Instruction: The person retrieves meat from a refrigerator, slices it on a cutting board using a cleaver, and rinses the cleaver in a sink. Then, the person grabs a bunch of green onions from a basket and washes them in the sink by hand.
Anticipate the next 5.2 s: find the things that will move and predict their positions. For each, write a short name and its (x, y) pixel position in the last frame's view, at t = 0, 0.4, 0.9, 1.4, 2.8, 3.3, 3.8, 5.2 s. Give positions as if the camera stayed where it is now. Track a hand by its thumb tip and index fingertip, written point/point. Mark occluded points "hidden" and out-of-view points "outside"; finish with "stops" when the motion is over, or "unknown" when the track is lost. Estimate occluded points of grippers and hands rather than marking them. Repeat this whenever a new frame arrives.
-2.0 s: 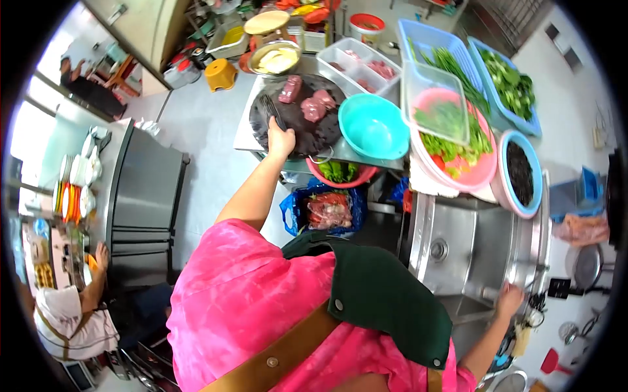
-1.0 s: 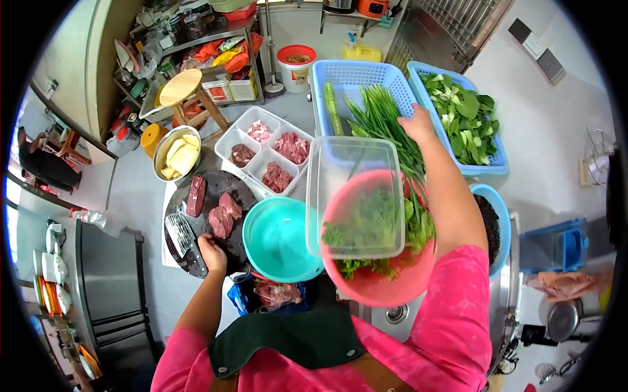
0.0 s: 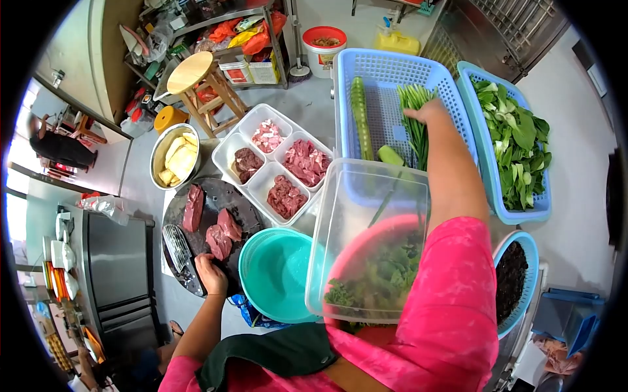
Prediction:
bunch of green onions: (420, 132) (437, 133) (515, 134) hidden (270, 308) (215, 318) (206, 324) (211, 336)
left hand: (211, 264)/(211, 258) (211, 264)/(211, 258) (211, 264)/(211, 259) (215, 283)/(207, 277) (191, 267)/(199, 264) (138, 294)/(143, 280) (134, 302)/(139, 287) (126, 309)/(133, 297)
right hand: (416, 111)/(435, 103) (439, 113)/(453, 95) (523, 90)/(534, 72) unknown

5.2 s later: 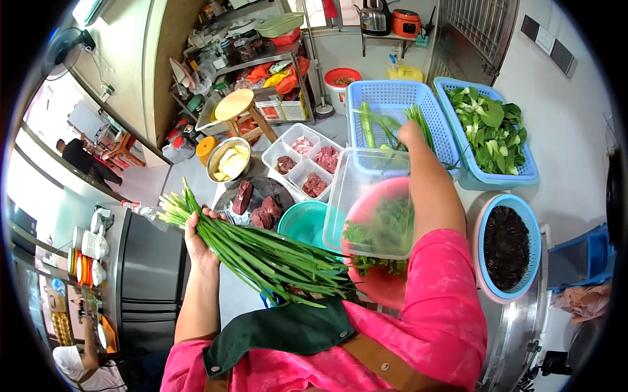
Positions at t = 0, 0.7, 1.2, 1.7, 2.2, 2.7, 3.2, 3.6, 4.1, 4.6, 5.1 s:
bunch of green onions: (253, 253) (347, 280) (364, 383) (389, 388) outside outside outside outside outside outside outside
left hand: (195, 213)/(203, 208) (332, 234)/(362, 227) (384, 370)/(397, 372) (413, 361)/(421, 364) (441, 390)/(449, 384) outside/(450, 390) outside outside outside/(451, 390) (434, 391)/(432, 391) outside
right hand: (398, 130)/(404, 130) (386, 232)/(384, 236) (393, 386)/(386, 381) outside outside outside outside outside outside outside outside

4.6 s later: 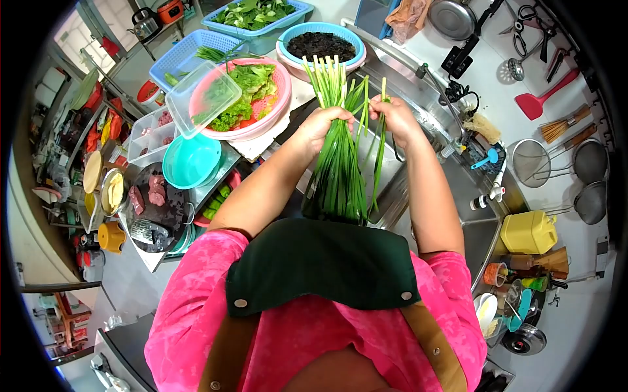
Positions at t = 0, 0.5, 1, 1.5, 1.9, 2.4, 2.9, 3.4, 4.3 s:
bunch of green onions: (339, 145) (345, 143) (343, 143) (353, 147) (355, 158) (361, 175) (351, 183) (350, 179) (352, 176)
swivel faucet spout with filter nozzle: (398, 56) (398, 56) (398, 56) (398, 56) (398, 56) (417, 105) (424, 113) stops
left hand: (347, 115)/(349, 120) (351, 116)/(360, 112) (351, 115)/(353, 116) (363, 118)/(365, 117) (371, 134)/(372, 138) (370, 157)/(370, 162) (367, 164)/(368, 169) (367, 162)/(366, 169) (367, 159)/(366, 164)
right hand: (371, 103)/(370, 107) (371, 91)/(371, 92) (379, 92)/(373, 94) (379, 96)/(377, 98) (449, 122)/(454, 119) (420, 122)/(417, 123) (377, 155)/(379, 160) (377, 151)/(378, 154) (377, 155)/(379, 155)

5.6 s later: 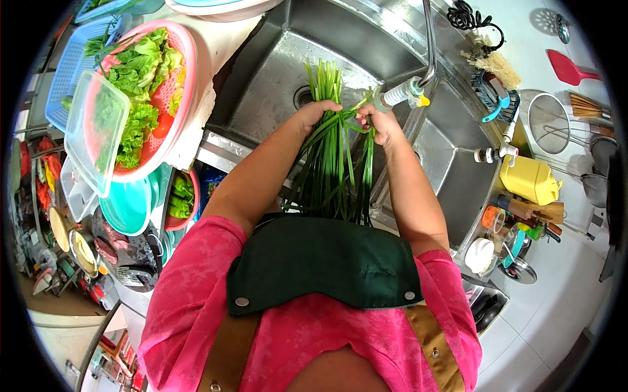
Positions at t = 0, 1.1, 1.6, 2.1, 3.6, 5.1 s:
right hand: (360, 109)/(355, 105) (358, 110)/(356, 107) (361, 113)/(360, 112) (365, 116)/(364, 117) (364, 103)/(361, 107) (361, 105)/(356, 106)

